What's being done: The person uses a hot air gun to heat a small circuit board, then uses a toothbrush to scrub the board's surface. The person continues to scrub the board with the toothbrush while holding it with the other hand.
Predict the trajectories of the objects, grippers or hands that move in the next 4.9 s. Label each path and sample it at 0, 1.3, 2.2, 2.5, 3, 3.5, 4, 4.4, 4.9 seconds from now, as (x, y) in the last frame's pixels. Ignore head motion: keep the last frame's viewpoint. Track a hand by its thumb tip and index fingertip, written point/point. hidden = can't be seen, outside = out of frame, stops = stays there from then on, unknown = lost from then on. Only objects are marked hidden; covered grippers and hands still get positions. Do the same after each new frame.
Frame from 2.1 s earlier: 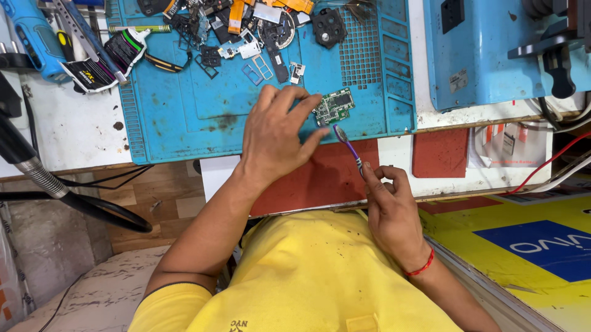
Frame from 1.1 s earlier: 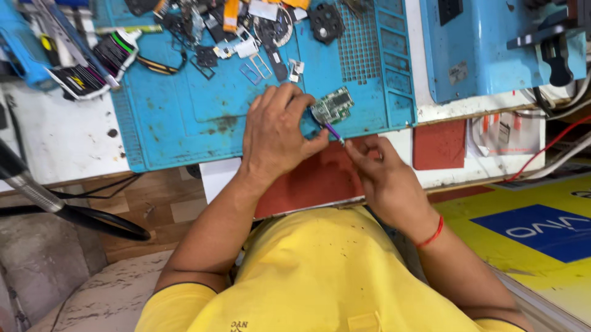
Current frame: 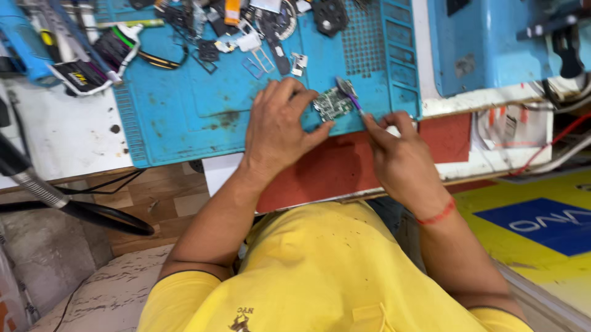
purple toothbrush: (363, 115) (361, 135) (350, 143) (364, 126) (368, 116) (363, 123) (354, 136) (371, 119) (364, 131)
right hand: (373, 148)/(363, 122) (375, 155)/(365, 132) (365, 161)/(354, 135) (382, 157)/(367, 131) (376, 149)/(369, 124) (372, 159)/(366, 129) (377, 163)/(360, 134) (378, 151)/(373, 126) (376, 158)/(368, 132)

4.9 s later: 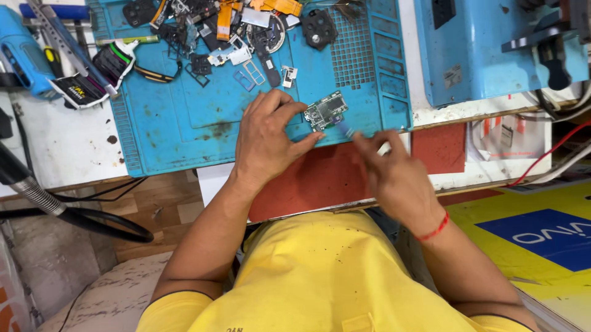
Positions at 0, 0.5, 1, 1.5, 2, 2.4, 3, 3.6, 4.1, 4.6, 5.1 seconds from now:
purple toothbrush: (354, 135) (342, 145) (345, 133) (353, 119) (351, 116) (349, 125) (339, 145) (344, 148) (341, 138) (351, 126) (362, 115)
left hand: (317, 137)/(304, 110) (317, 137)/(301, 109) (315, 137)/(300, 108) (314, 136)/(297, 108) (313, 136)/(297, 109) (313, 137)/(297, 109) (313, 139)/(298, 105) (313, 137)/(294, 96) (318, 136)/(302, 97) (316, 135)/(303, 106) (319, 133)/(303, 106)
right hand: (367, 161)/(358, 136) (367, 169)/(349, 141) (363, 151)/(348, 129) (371, 146)/(355, 123) (363, 143)/(351, 119) (362, 154)/(353, 131) (363, 166)/(343, 140) (367, 168)/(343, 135) (365, 163)/(347, 132) (360, 156)/(353, 131) (375, 148)/(362, 120)

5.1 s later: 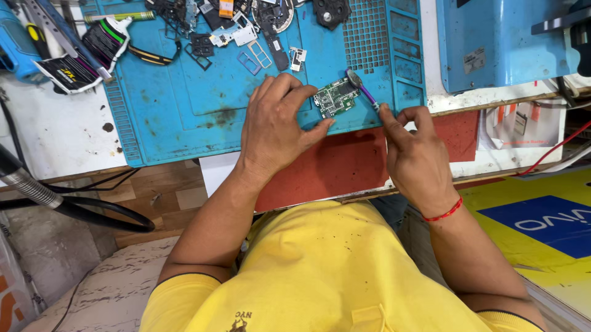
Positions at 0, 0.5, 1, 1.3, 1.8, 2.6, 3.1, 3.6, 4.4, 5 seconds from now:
purple toothbrush: (377, 107) (374, 110) (367, 135) (382, 128) (381, 126) (385, 112) (369, 111) (368, 113) (362, 129) (371, 102)
left hand: (330, 125)/(315, 95) (330, 124)/(317, 93) (331, 126)/(318, 96) (332, 124)/(318, 94) (331, 122)/(318, 93) (329, 123)/(316, 94) (329, 122)/(316, 92) (329, 120)/(316, 92) (325, 126)/(316, 106) (326, 126)/(324, 110)
right hand: (389, 142)/(377, 112) (382, 144)/(378, 117) (391, 157)/(373, 133) (394, 148)/(380, 116) (392, 148)/(380, 117) (397, 146)/(389, 116) (387, 148)/(375, 116) (378, 153)/(373, 121) (373, 153)/(365, 125) (389, 135)/(377, 111)

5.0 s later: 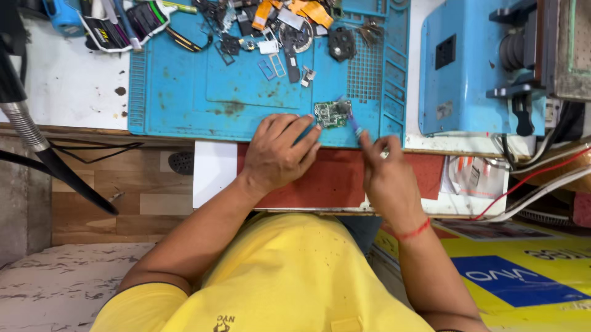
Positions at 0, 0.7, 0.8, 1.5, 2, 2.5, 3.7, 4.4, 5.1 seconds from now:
purple toothbrush: (359, 132) (345, 133) (337, 134) (360, 131) (354, 139) (350, 143) (296, 174) (305, 146) (296, 126)
small green circuit board: (333, 113) (334, 108) (333, 113) (332, 117) (332, 116) (330, 119) (322, 127) (322, 126) (327, 114)
left hand: (317, 145)/(318, 130) (319, 144)/(319, 131) (320, 145)/(321, 130) (318, 145)/(318, 134) (316, 145)/(315, 135) (317, 137)/(311, 110) (291, 177)/(299, 164) (285, 165)/(296, 150) (271, 162)/(286, 135)
right hand: (371, 164)/(363, 141) (354, 167)/(344, 137) (355, 164)/(344, 139) (365, 161)/(362, 136) (359, 173)/(357, 145) (353, 173)/(353, 144) (320, 168)/(316, 146) (337, 136)/(335, 108) (341, 130)/(343, 104)

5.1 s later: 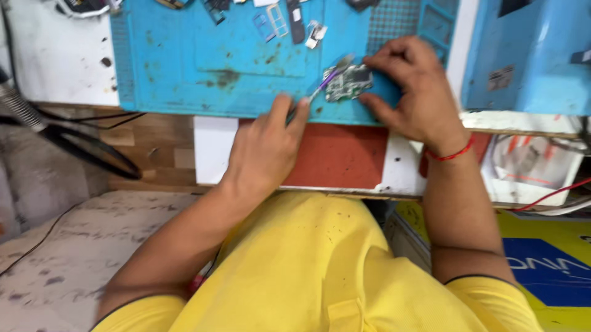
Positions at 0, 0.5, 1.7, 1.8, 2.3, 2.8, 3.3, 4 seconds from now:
purple toothbrush: (309, 99) (305, 117) (326, 129) (328, 125) (437, 119) (375, 117) (385, 106) (379, 121)
left hand: (280, 139)/(296, 109) (282, 157)/(297, 116) (303, 157)/(314, 138) (311, 154)/(315, 135) (364, 178)/(362, 170) (343, 120)/(344, 60) (343, 120)/(339, 56) (344, 117)/(340, 64)
right hand: (364, 102)/(368, 70) (369, 105)/(373, 71) (372, 105)/(379, 66) (372, 106)/(386, 58) (418, 137)/(426, 112) (367, 145)/(367, 102) (382, 129)/(371, 87) (382, 134)/(374, 93)

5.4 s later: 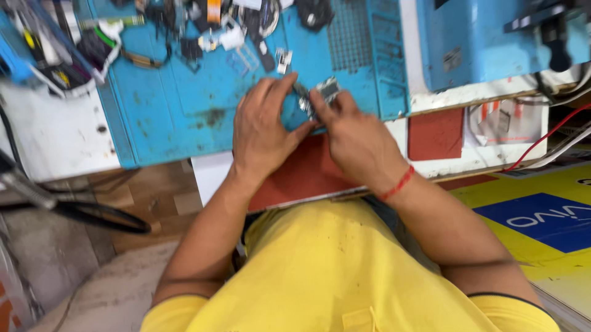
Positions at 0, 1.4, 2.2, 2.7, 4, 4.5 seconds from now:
purple toothbrush: (323, 112) (342, 128) (360, 97) (360, 108) (353, 128) (347, 124)
small green circuit board: (319, 99) (323, 95) (324, 87) (331, 85) (333, 91) (329, 95)
left hand: (313, 129)/(294, 78) (317, 119)/(303, 92) (312, 113)/(301, 96) (322, 124)/(311, 91) (322, 114)/(310, 81) (318, 119)/(306, 88)
right hand: (338, 132)/(318, 98) (350, 141)/(332, 103) (350, 129)/(336, 91) (358, 132)/(346, 98) (367, 131)/(347, 98) (356, 129)/(338, 95)

